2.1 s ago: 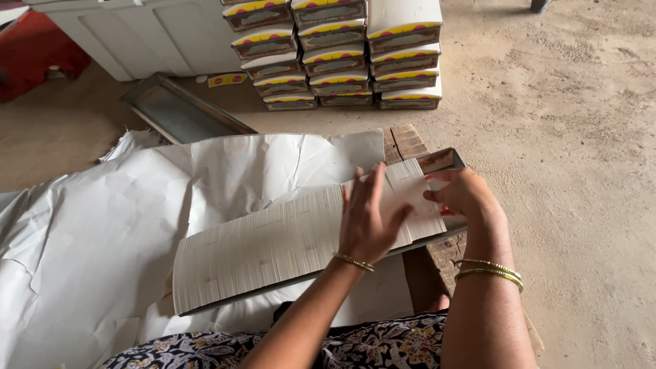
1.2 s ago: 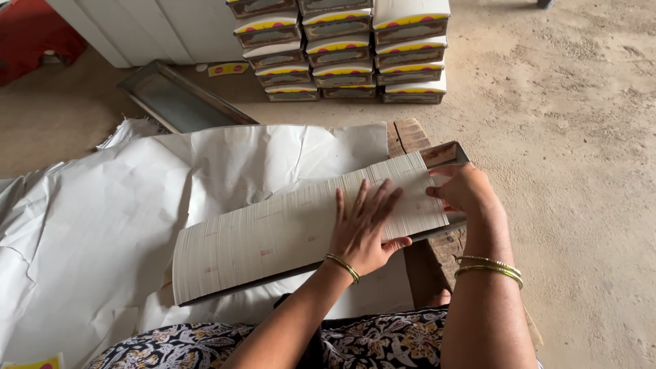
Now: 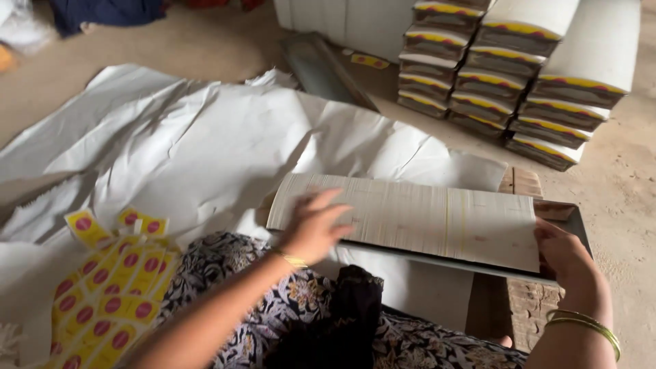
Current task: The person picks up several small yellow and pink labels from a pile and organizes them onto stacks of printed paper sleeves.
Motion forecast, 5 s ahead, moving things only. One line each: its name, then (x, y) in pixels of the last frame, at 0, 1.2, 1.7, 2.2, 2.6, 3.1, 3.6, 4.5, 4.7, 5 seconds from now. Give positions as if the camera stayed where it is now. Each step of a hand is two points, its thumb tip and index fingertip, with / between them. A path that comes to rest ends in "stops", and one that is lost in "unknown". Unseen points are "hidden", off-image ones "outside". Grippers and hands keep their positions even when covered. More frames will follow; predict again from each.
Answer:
bunch of yellow and pink labels: hidden hidden hidden hidden (130, 266) (127, 243) (124, 245) (86, 251) (108, 256) (126, 249)
left hand: (351, 228)/(350, 208) (465, 270)/(484, 239) (360, 228)/(362, 205) (109, 266)/(108, 264) (128, 270)/(119, 256) (100, 271)/(100, 270) (76, 268)/(83, 261) (75, 272)/(74, 264) (84, 273)/(85, 268) (71, 260)/(77, 255)

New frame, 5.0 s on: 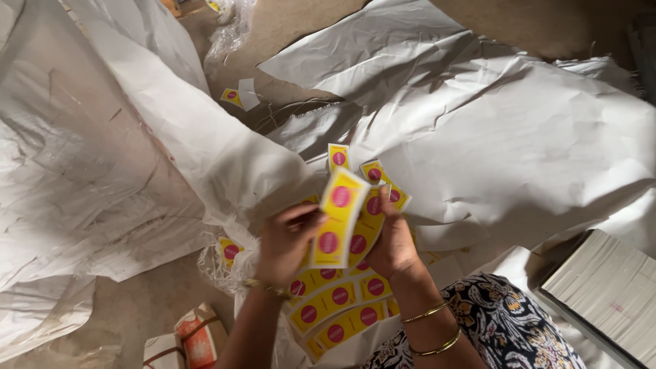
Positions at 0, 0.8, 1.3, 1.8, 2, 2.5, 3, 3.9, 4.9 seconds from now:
bunch of yellow and pink labels: (366, 223) (387, 226) (390, 210) (372, 210) (429, 216) (428, 211) (413, 195) (527, 288) (522, 353)
yellow and pink label: (338, 158) (342, 159) (355, 143) hidden hidden hidden hidden hidden hidden
yellow and pink label: (385, 184) (385, 184) (385, 184) (385, 184) (385, 184) (379, 177) (408, 159) hidden hidden
left hand: (323, 212)/(324, 206) (332, 139)/(333, 134) (342, 139)/(339, 134) (374, 214)/(375, 212) (341, 132)/(351, 122) (362, 169)/(365, 162) (374, 168)/(374, 151) (417, 208)/(435, 200) (388, 246)/(389, 242)
right hand: (387, 187)/(349, 190) (385, 193)/(380, 202) (382, 185)/(384, 187) (404, 169)/(360, 174) (423, 199)/(437, 193) (426, 191)/(437, 186) (462, 157)/(416, 140) (543, 264)/(532, 239) (550, 327)/(516, 284)

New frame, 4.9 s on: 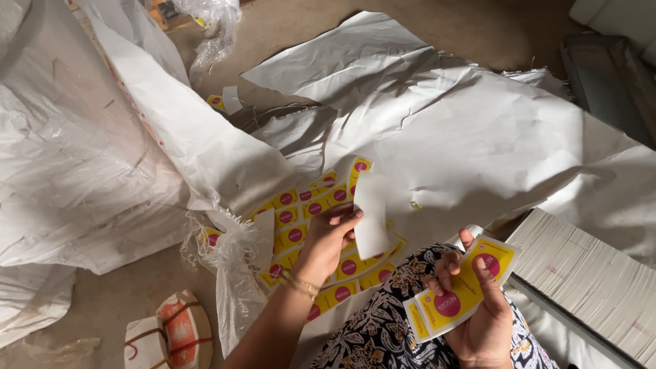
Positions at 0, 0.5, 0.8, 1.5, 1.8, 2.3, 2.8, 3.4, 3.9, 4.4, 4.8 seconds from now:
bunch of yellow and pink labels: (463, 287) (477, 282) (467, 292) (460, 288) (460, 282) (450, 287) (467, 294) (451, 292) (471, 303) (467, 306) (460, 306)
left hand: (361, 214)/(363, 212) (447, 289)/(452, 275) (450, 273)/(462, 269) (316, 174)/(321, 171) (335, 180)/(324, 181) (436, 278)/(438, 243) (271, 205)/(279, 194) (455, 305)/(444, 304) (288, 232)/(278, 200) (383, 258)/(403, 244) (476, 266)/(487, 272)
right hand: (482, 261)/(461, 235) (522, 273)/(460, 236) (490, 271)/(464, 243) (465, 269)/(458, 252) (469, 267)/(457, 248) (466, 265)/(448, 241) (477, 271)/(459, 247) (484, 270)/(449, 249) (496, 271)/(457, 246) (497, 270)/(448, 245) (496, 273)/(447, 257)

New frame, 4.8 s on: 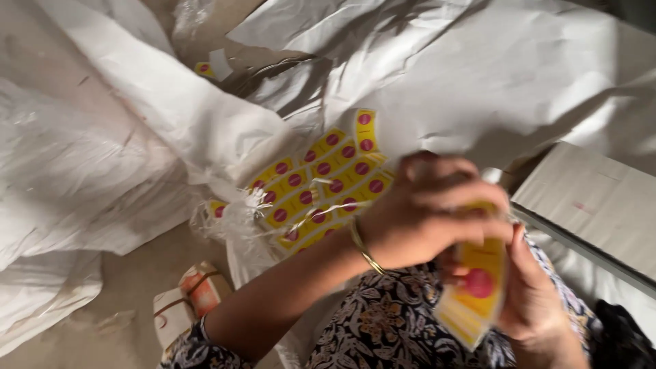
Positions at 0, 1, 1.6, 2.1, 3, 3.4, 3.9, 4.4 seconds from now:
bunch of yellow and pink labels: (477, 272) (487, 269) (487, 275) (480, 271) (483, 275) (469, 287) (489, 280) (489, 279)
left hand: (492, 228)/(505, 233) (432, 249)/(449, 259) (415, 169)/(424, 151) (266, 173)/(274, 162) (434, 258)/(444, 258) (511, 269)/(534, 276) (323, 162)/(316, 145) (325, 162)/(316, 145)
right hand: (518, 232)/(462, 219) (515, 238)/(471, 229) (491, 248)/(444, 251) (493, 239)/(436, 255) (496, 234)/(445, 236) (503, 251)/(459, 241) (487, 253)/(444, 248) (488, 253)/(447, 243)

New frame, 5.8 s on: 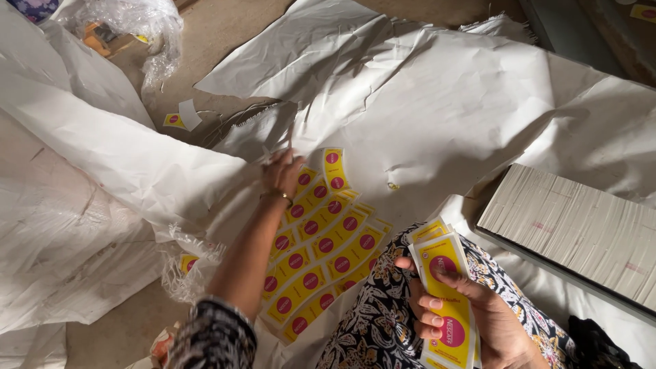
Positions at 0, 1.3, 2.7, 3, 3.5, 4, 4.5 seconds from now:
bunch of yellow and pink labels: (444, 295) (436, 304) (414, 302) (443, 321) (457, 334) (419, 310) (410, 305)
left hand: (288, 173)/(301, 160) (370, 268)/(372, 254) (332, 299)/(342, 251) (425, 278)/(427, 261) (415, 275)/(414, 260) (385, 281)/(396, 265) (373, 282)/(386, 268)
right hand: (436, 267)/(398, 269) (455, 260)/(403, 266) (436, 327)/(434, 292) (466, 333)/(464, 301) (590, 351)/(500, 297) (467, 338)/(460, 318) (443, 320)/(441, 299)

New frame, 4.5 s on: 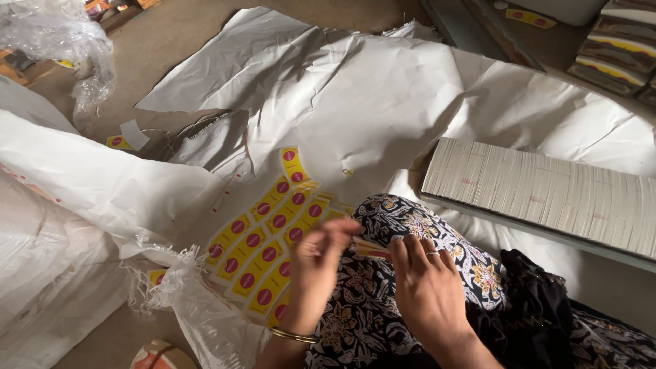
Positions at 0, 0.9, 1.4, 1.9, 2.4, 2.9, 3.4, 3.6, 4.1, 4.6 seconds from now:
bunch of yellow and pink labels: (377, 251) (379, 255) (379, 254) (509, 221) outside outside outside outside outside outside
left hand: (344, 235)/(353, 224) (366, 249)/(372, 243) (366, 257)/(368, 232) (458, 190)/(464, 175) (546, 217)/(546, 197) (634, 243)/(631, 234) outside outside outside outside
right hand: (404, 259)/(401, 243) (412, 272)/(405, 242) (408, 277)/(400, 243) (539, 233)/(531, 219) outside outside outside outside outside outside

